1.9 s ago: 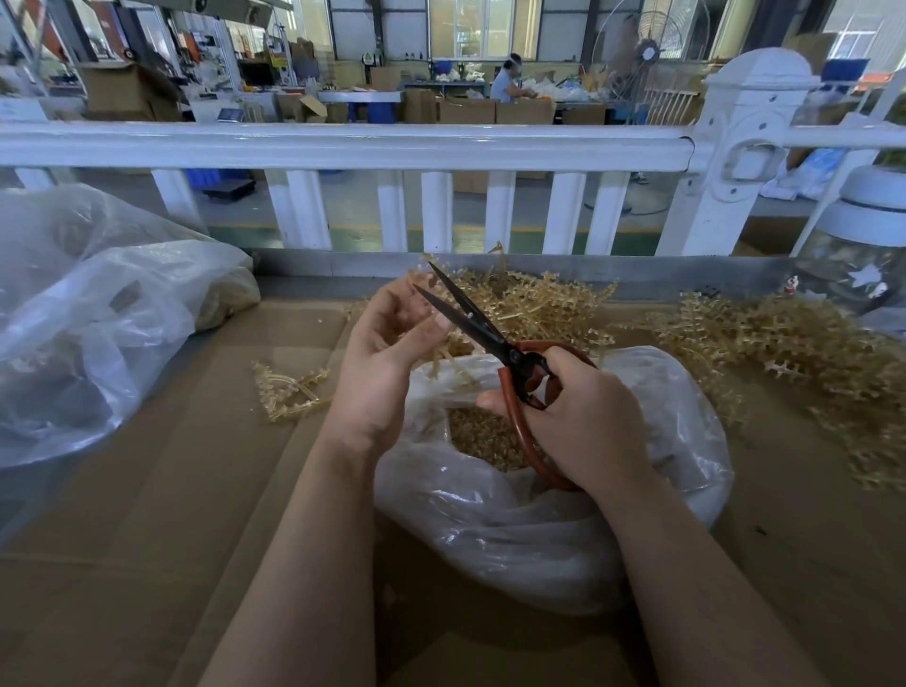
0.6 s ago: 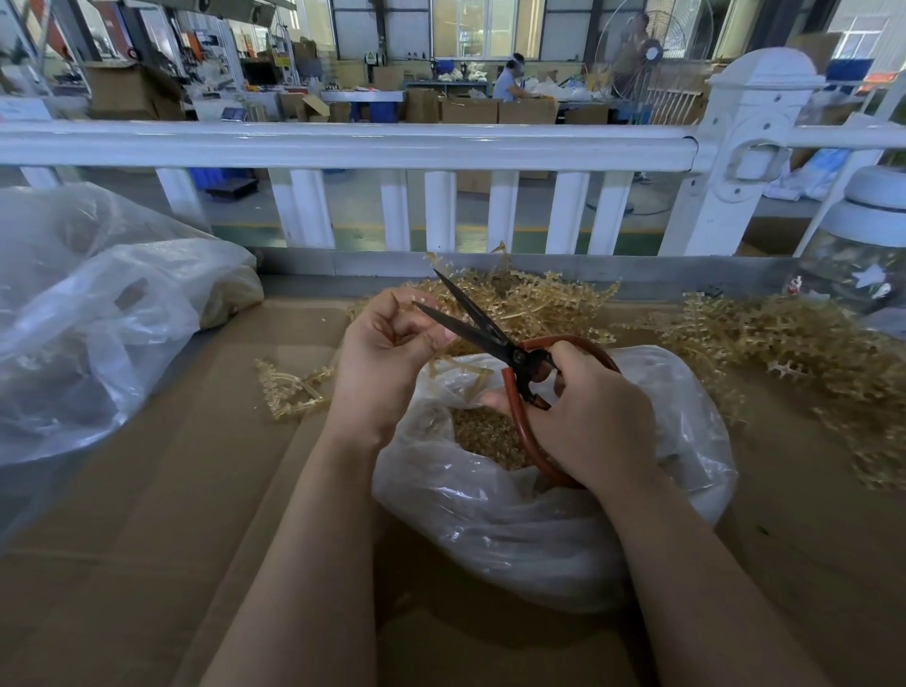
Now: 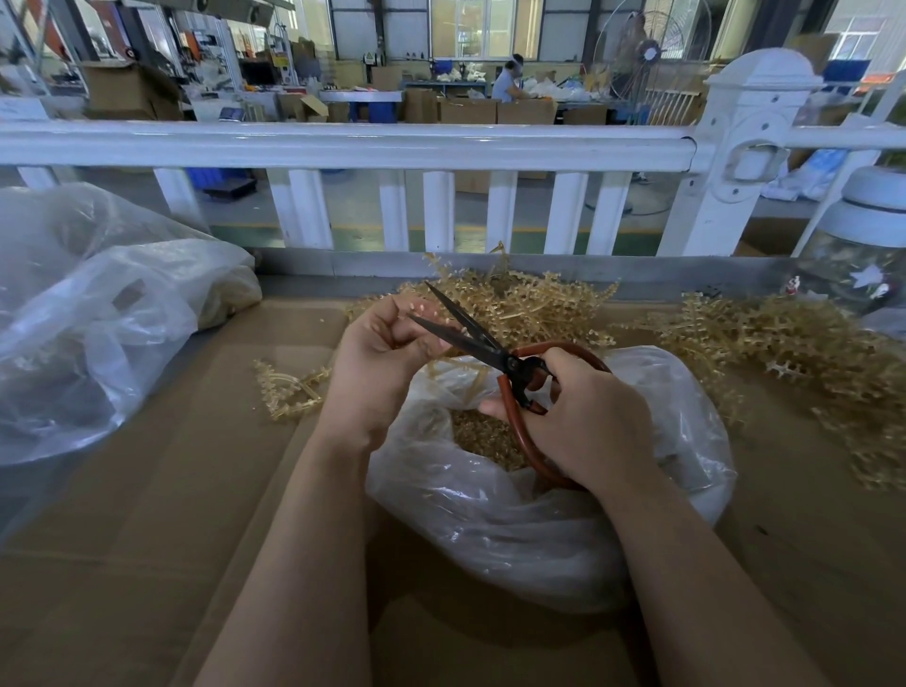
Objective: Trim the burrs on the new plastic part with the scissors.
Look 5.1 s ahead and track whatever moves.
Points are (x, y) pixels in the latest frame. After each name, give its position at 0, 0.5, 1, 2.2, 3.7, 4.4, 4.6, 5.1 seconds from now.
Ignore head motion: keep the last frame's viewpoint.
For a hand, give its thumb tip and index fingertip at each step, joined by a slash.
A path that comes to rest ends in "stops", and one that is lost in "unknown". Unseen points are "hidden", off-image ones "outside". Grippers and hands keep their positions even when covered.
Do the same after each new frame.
gold plastic sprig: (444, 351) (442, 353) (440, 352) (452, 369) (456, 371) (455, 370) (458, 370) (486, 371)
left hand: (445, 344)/(443, 319) (439, 344)/(438, 320) (438, 341)/(427, 307) (467, 361)/(454, 330) (456, 340)/(473, 337) (460, 344)/(478, 334) (461, 341)/(475, 338) (491, 348)/(496, 348)
right hand: (484, 392)/(527, 384) (482, 396)/(528, 394) (480, 396)/(517, 387) (478, 390)/(522, 383) (485, 385)/(527, 388) (479, 390)/(530, 391) (478, 389)/(531, 395) (488, 389)/(496, 387)

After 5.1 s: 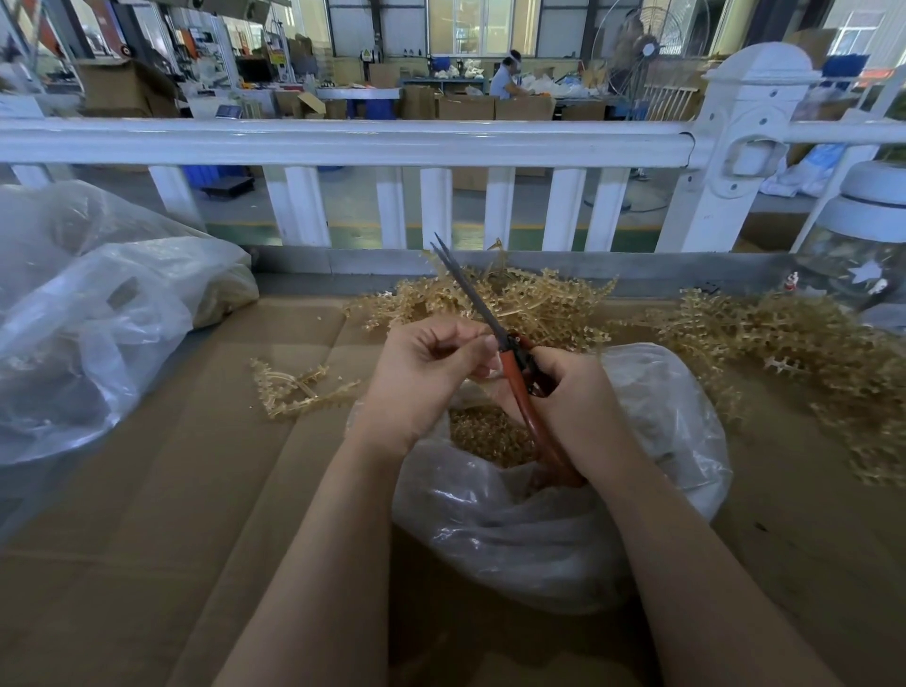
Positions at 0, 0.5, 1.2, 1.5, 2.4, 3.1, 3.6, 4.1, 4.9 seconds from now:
red-handled scissors: (512, 351) (588, 310) (570, 315) (523, 344) (516, 349) (529, 337) (534, 330) (532, 328) (512, 354)
gold plastic sprig: (486, 367) (503, 340) (444, 298) (426, 287) (428, 288) (447, 301) (488, 329) (474, 331) (471, 334)
left hand: (490, 344)/(495, 344) (486, 333)/(473, 313) (472, 325)/(476, 328) (457, 318)/(460, 312) (464, 324)/(465, 322) (475, 333)/(483, 324) (510, 360)/(517, 349) (474, 320)/(475, 337) (450, 326)/(464, 330)
right hand: (487, 385)/(496, 383) (536, 343)/(537, 352) (535, 337)/(534, 362) (486, 373)/(517, 377) (482, 380)/(530, 380) (500, 362)/(523, 380) (505, 359)/(510, 368) (500, 354)/(526, 373) (480, 386)/(528, 377)

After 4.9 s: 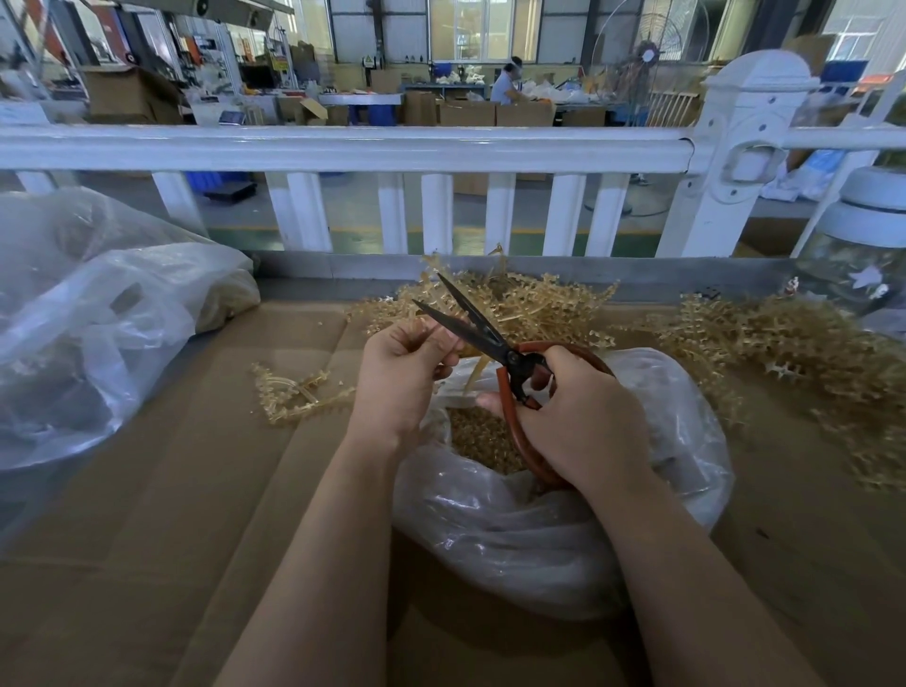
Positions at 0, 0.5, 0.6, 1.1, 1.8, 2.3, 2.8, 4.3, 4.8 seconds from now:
gold plastic sprig: (471, 340) (471, 338) (470, 339) (468, 338) (469, 337) (469, 338) (469, 338) (486, 364) (464, 340)
left hand: (450, 332)/(464, 336) (450, 328)/(464, 334) (449, 328)/(464, 333) (450, 331)/(464, 333) (450, 332)/(462, 332) (452, 332)/(461, 331) (453, 331)/(458, 329) (493, 353)/(492, 360) (456, 325)/(456, 335)
right hand: (480, 392)/(528, 383) (481, 389)/(534, 396) (481, 389)/(532, 393) (480, 390)/(524, 387) (479, 391)/(532, 399) (482, 391)/(522, 385) (480, 389)/(528, 392) (500, 370)/(510, 391) (483, 378)/(512, 377)

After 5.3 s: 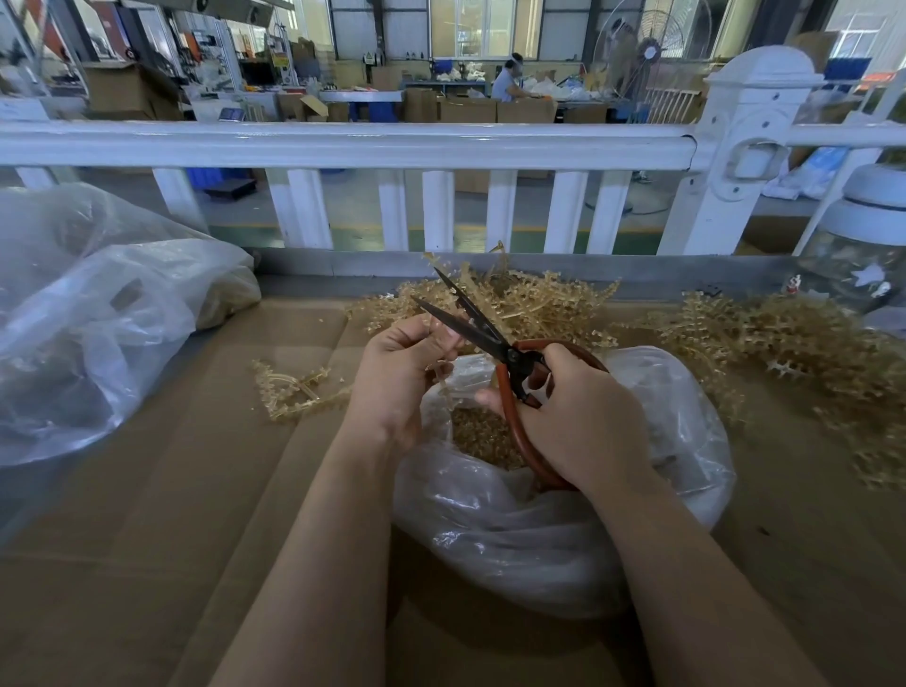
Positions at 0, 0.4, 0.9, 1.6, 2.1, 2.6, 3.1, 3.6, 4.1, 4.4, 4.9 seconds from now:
red-handled scissors: (511, 356) (512, 356) (513, 356) (515, 357) (513, 356) (523, 342) (526, 338) (583, 315) (553, 324) (517, 347) (512, 357)
gold plastic sprig: (453, 344) (451, 346) (463, 382) (461, 372) (461, 370) (475, 363) (482, 357) (525, 327) (461, 306) (441, 292) (435, 288)
left hand: (458, 334)/(469, 338) (463, 329)/(466, 335) (465, 344)/(469, 320) (460, 337)/(468, 345) (457, 340)/(464, 336) (460, 332)/(467, 325) (466, 331)/(471, 319) (511, 379)/(512, 375) (446, 321)/(451, 316) (449, 323)/(449, 308) (455, 325)/(456, 309)
right hand: (477, 388)/(532, 384) (477, 386)/(539, 393) (485, 383)/(533, 383) (483, 383)/(536, 380) (479, 382)/(532, 385) (487, 370)/(522, 386) (501, 366)/(514, 381) (546, 337)/(548, 349) (515, 344)/(537, 371) (485, 379)/(523, 371) (483, 385)/(529, 387)

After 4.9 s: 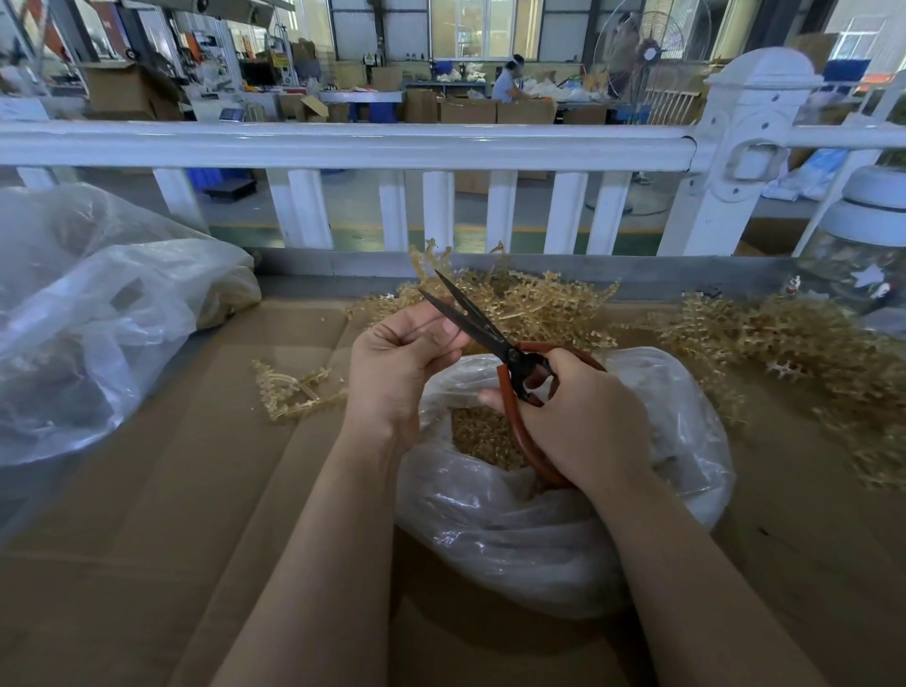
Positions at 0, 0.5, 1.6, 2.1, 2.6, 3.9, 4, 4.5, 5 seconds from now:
red-handled scissors: (512, 357) (513, 357) (514, 354) (515, 354) (513, 362) (528, 336) (528, 335) (525, 335) (516, 353)
gold plastic sprig: (436, 288) (432, 288) (445, 296) (442, 289) (449, 298) (487, 332) (483, 326) (486, 329) (470, 302)
left hand: (455, 325)/(457, 309) (452, 325)/(454, 304) (466, 335)/(466, 327) (461, 342)/(472, 336) (454, 349)/(470, 341) (505, 369)/(507, 362) (510, 370)/(510, 362) (488, 347)/(480, 351) (467, 328)/(475, 335)
right hand: (483, 385)/(529, 387) (481, 389)/(535, 397) (485, 380)/(540, 390) (485, 384)/(537, 387) (480, 387)/(554, 402) (499, 360)/(510, 381) (502, 362)/(511, 380) (506, 360)/(516, 376) (487, 377)/(528, 373)

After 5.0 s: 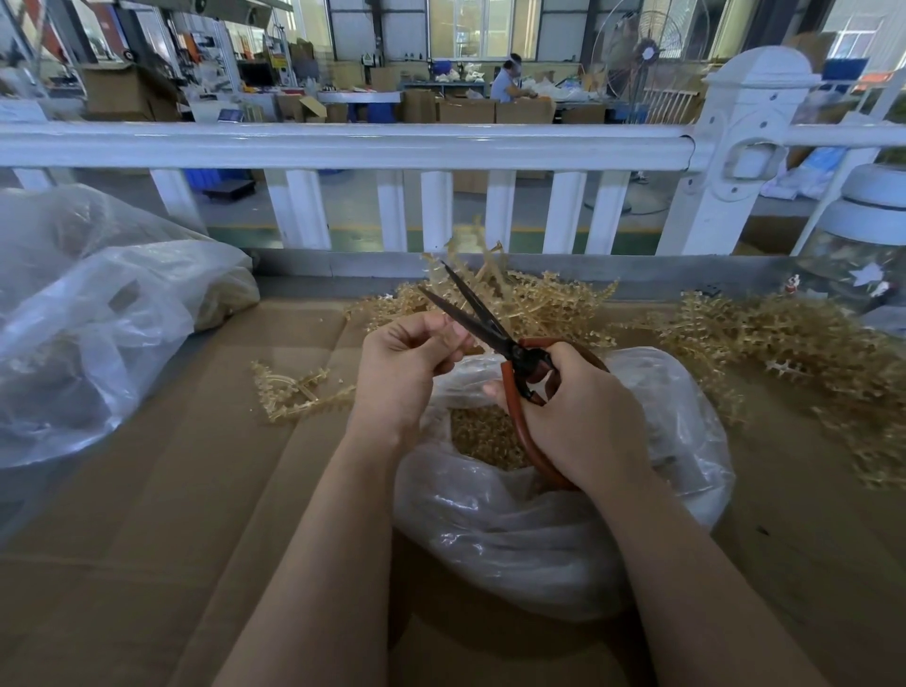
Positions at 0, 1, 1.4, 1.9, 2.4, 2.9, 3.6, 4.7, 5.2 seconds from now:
red-handled scissors: (515, 353) (516, 352) (516, 353) (513, 355) (511, 355) (509, 356) (505, 364) (540, 327) (538, 329)
gold plastic sprig: (469, 302) (460, 301) (459, 297) (459, 295) (458, 296) (458, 296) (447, 295) (496, 314) (483, 319)
left hand: (465, 328)/(473, 335) (458, 328)/(475, 329) (454, 324)/(465, 330) (454, 326)/(466, 332) (458, 325)/(469, 336) (456, 327)/(468, 335) (439, 329)/(447, 326) (495, 358)/(488, 343) (475, 329)/(473, 335)
right hand: (486, 378)/(527, 373) (489, 376)/(543, 382) (488, 378)/(547, 390) (485, 381)/(542, 394) (483, 385)/(527, 391) (481, 385)/(533, 398) (476, 388)/(508, 387) (514, 353)/(516, 378) (511, 348)/(534, 368)

